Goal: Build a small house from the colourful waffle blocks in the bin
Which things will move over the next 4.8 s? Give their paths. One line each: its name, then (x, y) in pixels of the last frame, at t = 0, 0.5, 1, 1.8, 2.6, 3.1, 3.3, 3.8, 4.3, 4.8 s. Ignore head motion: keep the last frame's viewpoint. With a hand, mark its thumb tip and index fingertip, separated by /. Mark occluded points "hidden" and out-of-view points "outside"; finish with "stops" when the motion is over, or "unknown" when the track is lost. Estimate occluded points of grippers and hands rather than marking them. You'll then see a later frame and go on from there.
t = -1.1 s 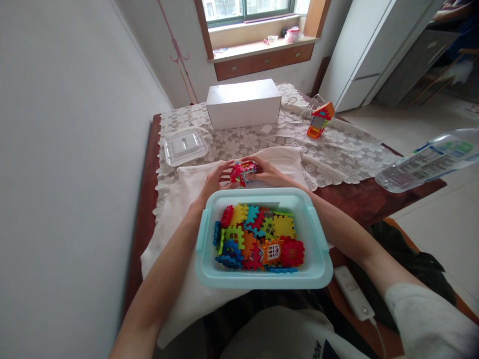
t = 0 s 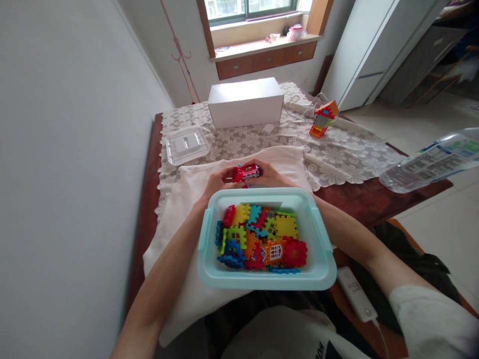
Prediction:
multicoloured waffle block house base: (252, 174) (258, 163) (257, 162) (256, 162) (253, 166) (253, 169) (253, 168) (253, 165) (244, 176) (244, 184)
light blue triangular waffle piece: hidden (229, 164) (237, 172) (239, 168) hidden hidden hidden hidden hidden hidden
left hand: (245, 186)/(241, 169) (235, 178)/(228, 163) (240, 188)/(233, 171) (238, 183)/(232, 172) (229, 168)/(231, 165) (227, 171)/(230, 166) (235, 177)/(233, 171) (234, 175)/(227, 159) (243, 188)/(239, 169) (240, 184)/(240, 174)
right hand: (243, 182)/(242, 170) (250, 170)/(251, 158) (249, 173)/(250, 156) (251, 170)/(252, 154) (249, 177)/(248, 159) (251, 176)/(245, 162) (250, 175)/(246, 162) (249, 176)/(250, 159) (244, 188)/(240, 171) (254, 160)/(259, 169)

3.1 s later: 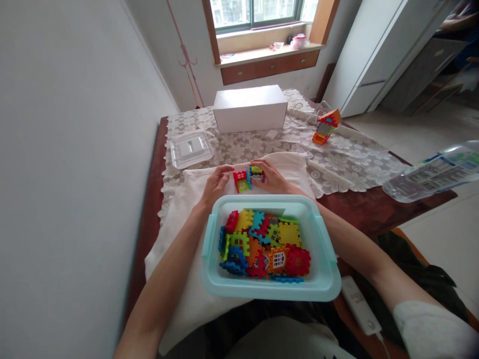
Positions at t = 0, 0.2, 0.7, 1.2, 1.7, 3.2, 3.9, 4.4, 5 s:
multicoloured waffle block house base: (257, 175) (256, 173) (256, 171) (248, 182) (248, 190) stops
left hand: (230, 176)/(233, 171) (238, 182)/(236, 176) (237, 180)/(231, 164) (245, 193)/(243, 174) (243, 190)/(244, 179) (232, 183)/(234, 169) (238, 183)/(235, 169) (239, 184)/(237, 167) (239, 183)/(242, 176)
right hand: (254, 182)/(248, 167) (253, 180)/(249, 167) (252, 181)/(253, 165) (247, 193)/(243, 176) (259, 167)/(263, 175) (243, 177)/(248, 181) (243, 176)/(246, 179) (247, 171)/(248, 172) (245, 169)/(246, 174)

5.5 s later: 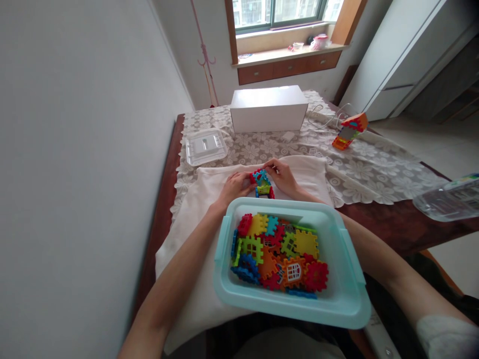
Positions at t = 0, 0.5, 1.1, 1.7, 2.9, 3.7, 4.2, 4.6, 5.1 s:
light blue triangular waffle piece: (260, 177) (260, 177) (287, 174) (301, 240) stops
lime green waffle window piece: (250, 249) (250, 249) (250, 249) (250, 249) (250, 249) (271, 158) (265, 175) (272, 169) (265, 169)
left hand: (256, 186)/(256, 179) (256, 185)/(256, 178) (249, 182)/(251, 171) (248, 177)/(247, 167) (255, 185)/(248, 169) (255, 186)/(252, 171) stops
right hand: (262, 167)/(265, 171) (264, 169)/(265, 171) (279, 161)/(282, 165) (267, 177)/(276, 189) (251, 269)/(253, 255) (274, 160)/(285, 163) (259, 174)/(265, 175) (273, 162)/(275, 168) (264, 175)/(269, 171)

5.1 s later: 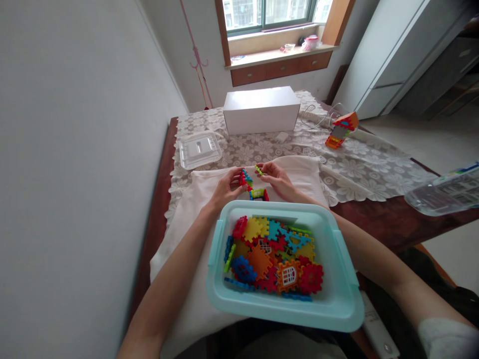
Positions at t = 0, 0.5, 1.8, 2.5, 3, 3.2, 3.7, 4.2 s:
lime green waffle window piece: (260, 171) (255, 182) (255, 182) (255, 181) (257, 180) (257, 179) (257, 182) (259, 178)
left hand: (251, 187)/(246, 170) (251, 187)/(250, 169) (252, 189)/(247, 179) (251, 189)/(250, 182) stops
right hand: (258, 177)/(263, 173) (251, 186)/(252, 177) (252, 186)/(250, 181) (252, 187)/(249, 184) (252, 186)/(248, 186) (252, 187)/(246, 186) (256, 192)/(248, 186) (258, 186)/(257, 172)

